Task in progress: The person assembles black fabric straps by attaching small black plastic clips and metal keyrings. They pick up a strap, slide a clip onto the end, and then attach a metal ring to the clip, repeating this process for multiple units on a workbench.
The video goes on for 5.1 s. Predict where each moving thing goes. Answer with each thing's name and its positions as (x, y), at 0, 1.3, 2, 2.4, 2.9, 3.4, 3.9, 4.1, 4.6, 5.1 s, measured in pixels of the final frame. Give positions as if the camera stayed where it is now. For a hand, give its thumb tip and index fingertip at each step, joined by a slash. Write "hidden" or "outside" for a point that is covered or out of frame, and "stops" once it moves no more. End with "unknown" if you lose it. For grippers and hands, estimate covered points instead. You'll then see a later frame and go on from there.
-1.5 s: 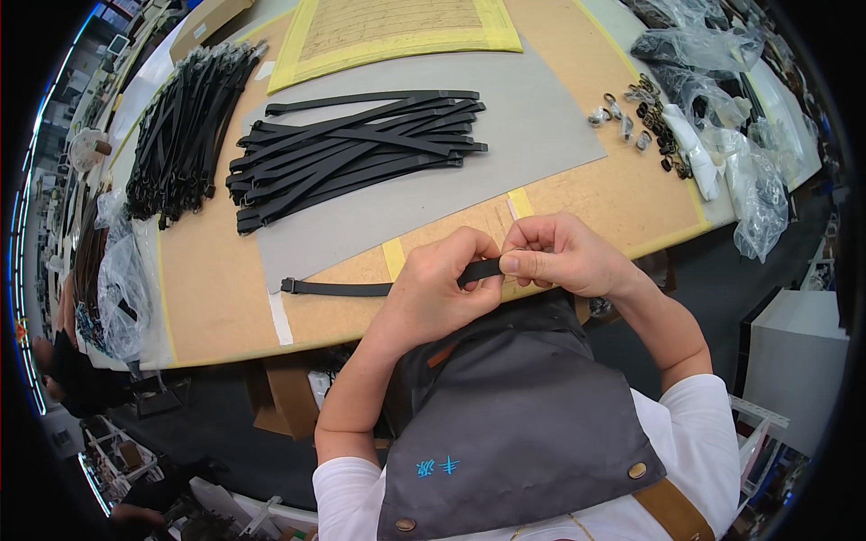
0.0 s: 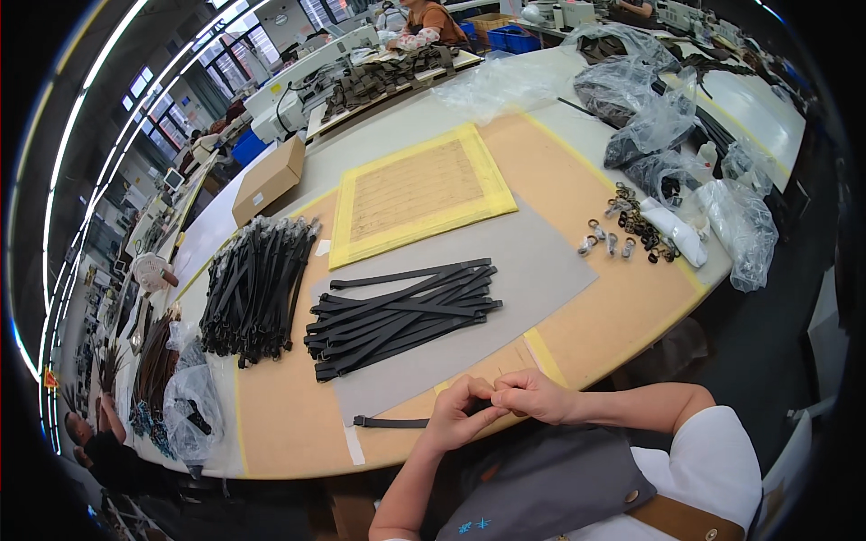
black strap with buckle: (425, 423) (324, 324) (278, 259) (273, 279) hidden hidden hidden hidden hidden hidden
left hand: (503, 408)/(493, 400) (294, 395)/(291, 386) (254, 327)/(252, 327) (265, 315)/(263, 318) (269, 315)/(255, 320) (327, 323)/(317, 312) (463, 393)/(464, 382) (461, 393)/(463, 382) stops
right hand: (496, 397)/(509, 410) (370, 262)/(385, 261) (308, 205)/(314, 182) (473, 305)/(468, 297) (590, 338)/(584, 336) (667, 187)/(665, 185) (655, 179)/(664, 177) (653, 177)/(664, 175) (615, 233)/(626, 237) (549, 327)/(551, 316)

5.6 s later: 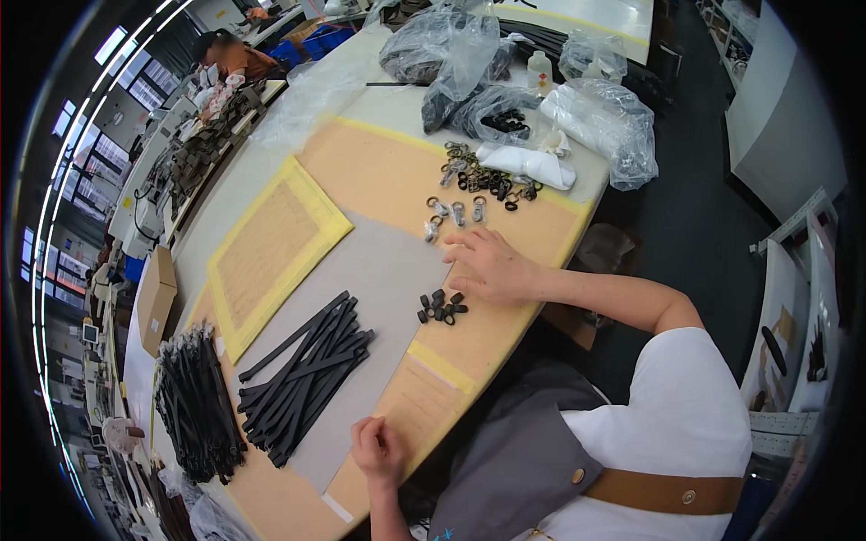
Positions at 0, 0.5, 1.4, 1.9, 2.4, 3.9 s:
left hand: (382, 427)/(380, 421) (406, 392)/(405, 381) (480, 435)/(487, 417) (488, 472)/(491, 458) (483, 498)/(486, 489) (468, 415)/(466, 400)
right hand: (456, 288)/(450, 265) (549, 221)/(546, 215) (606, 298)/(602, 306) (592, 311)/(591, 317) (611, 309)/(617, 306) (585, 328)/(584, 321)

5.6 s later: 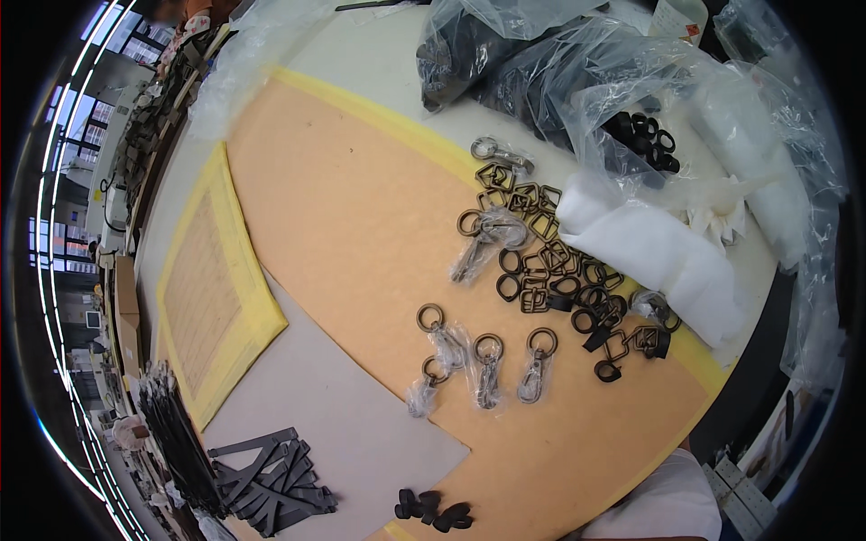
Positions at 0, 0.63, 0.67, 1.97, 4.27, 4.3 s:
clear plastic bag of metal clasps: hidden (690, 438) (698, 460) (259, 186) (250, 430) (250, 430)
left hand: outside outside outside (267, 164)/(293, 148) (301, 498)/(294, 491) (301, 493)/(294, 486)
right hand: (637, 360)/(639, 350) (713, 433)/(725, 445) (724, 451)/(738, 463) (337, 268)/(352, 262) (476, 467)/(468, 457) (486, 472)/(480, 464)

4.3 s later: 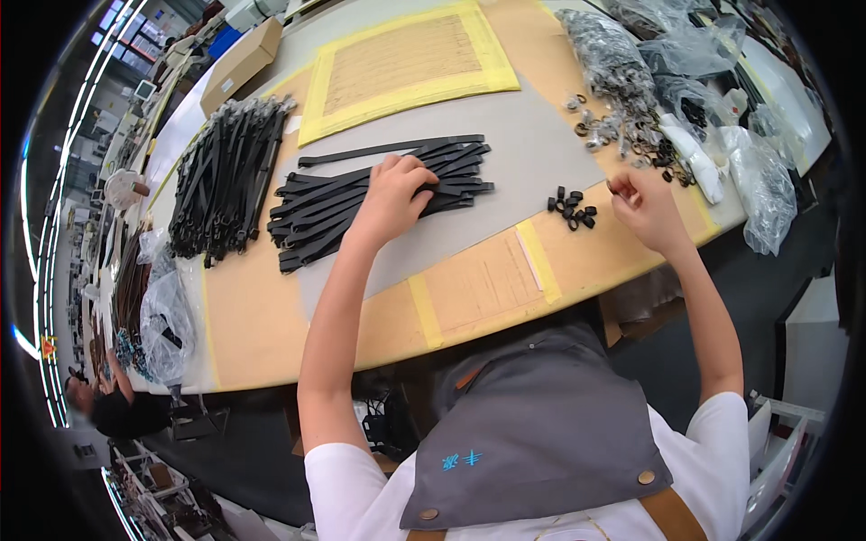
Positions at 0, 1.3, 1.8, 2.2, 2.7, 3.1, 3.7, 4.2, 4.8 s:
small black loop clip: hidden hidden hidden (583, 215) (552, 255) (543, 259) (545, 261) stops
left hand: (429, 194)/(433, 182) (489, 265)/(487, 254) (516, 281)/(511, 261) (514, 279)/(511, 261) (516, 280)/(515, 262) (518, 279)/(514, 262) (514, 280)/(511, 262) (513, 282)/(511, 264) (523, 288)/(520, 260)
right hand: (618, 194)/(618, 186) (619, 223)/(618, 206) (623, 227)/(623, 215) (594, 228)/(597, 218) (558, 253)/(547, 243) (544, 264)/(541, 251) (557, 266)/(547, 250) (561, 263)/(550, 255) (535, 266)/(535, 248)

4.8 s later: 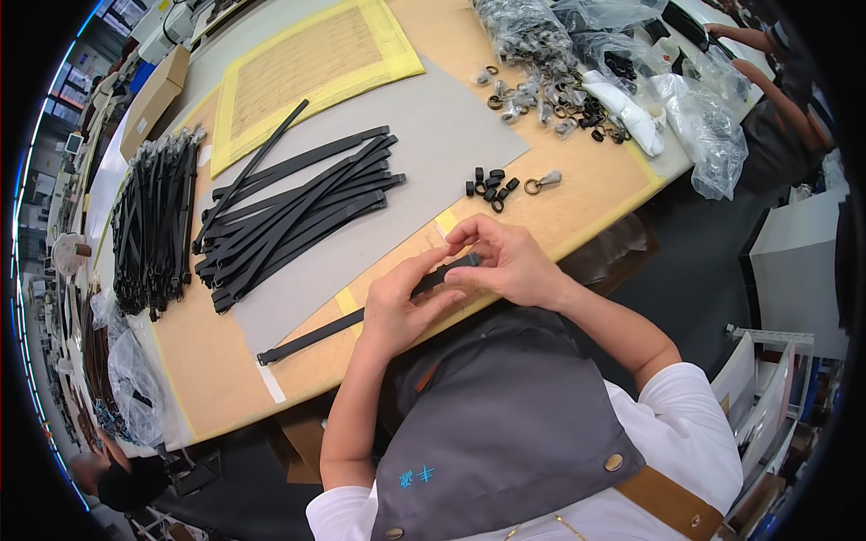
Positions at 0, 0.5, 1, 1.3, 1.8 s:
metal ring with wrapped clasp: (543, 183) (526, 230) (460, 277) (459, 289) hidden
left hand: (453, 285)/(444, 257) (444, 286)/(441, 263) (450, 294)/(443, 274) (450, 300)/(445, 285) (447, 305)/(442, 280)
right hand: (460, 261)/(457, 241) (529, 234)/(522, 220) (477, 273)/(462, 261) (475, 274)/(460, 270) (450, 294)/(453, 296)

